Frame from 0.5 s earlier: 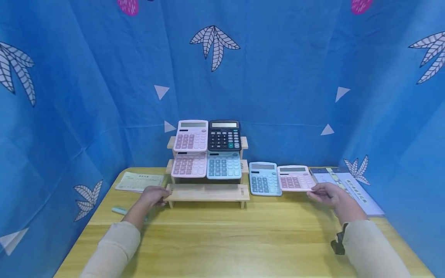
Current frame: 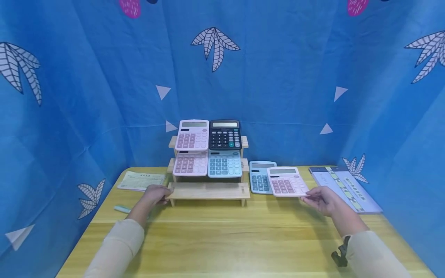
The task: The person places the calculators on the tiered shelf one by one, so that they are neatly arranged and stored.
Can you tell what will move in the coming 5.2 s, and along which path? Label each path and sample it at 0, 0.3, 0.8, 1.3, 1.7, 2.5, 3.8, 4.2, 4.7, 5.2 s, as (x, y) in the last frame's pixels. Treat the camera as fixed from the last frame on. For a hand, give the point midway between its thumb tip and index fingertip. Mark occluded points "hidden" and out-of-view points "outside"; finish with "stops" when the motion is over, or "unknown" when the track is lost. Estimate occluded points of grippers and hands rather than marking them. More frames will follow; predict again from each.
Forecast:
pink calculator: (287, 181) (282, 187) (272, 194) (268, 194) (273, 196) (236, 198) (200, 185) (196, 188) stops
right hand: (305, 193) (301, 198) (294, 205) (290, 207) (292, 211) (258, 209) (215, 194) (210, 198) stops

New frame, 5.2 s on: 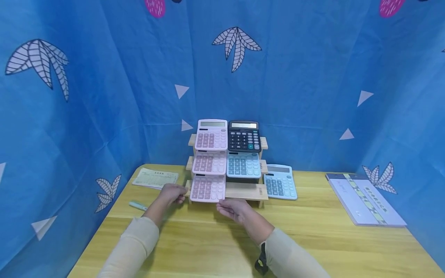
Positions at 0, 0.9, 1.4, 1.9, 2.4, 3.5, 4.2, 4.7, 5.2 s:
light blue calculator: (280, 181) (280, 181) (281, 182) (281, 181) (280, 179) (292, 179) (283, 193) (256, 198) (245, 193)
right hand: (221, 201) (259, 204) (293, 191) (295, 198) (293, 195) (306, 194) (303, 210) (278, 213) (261, 210)

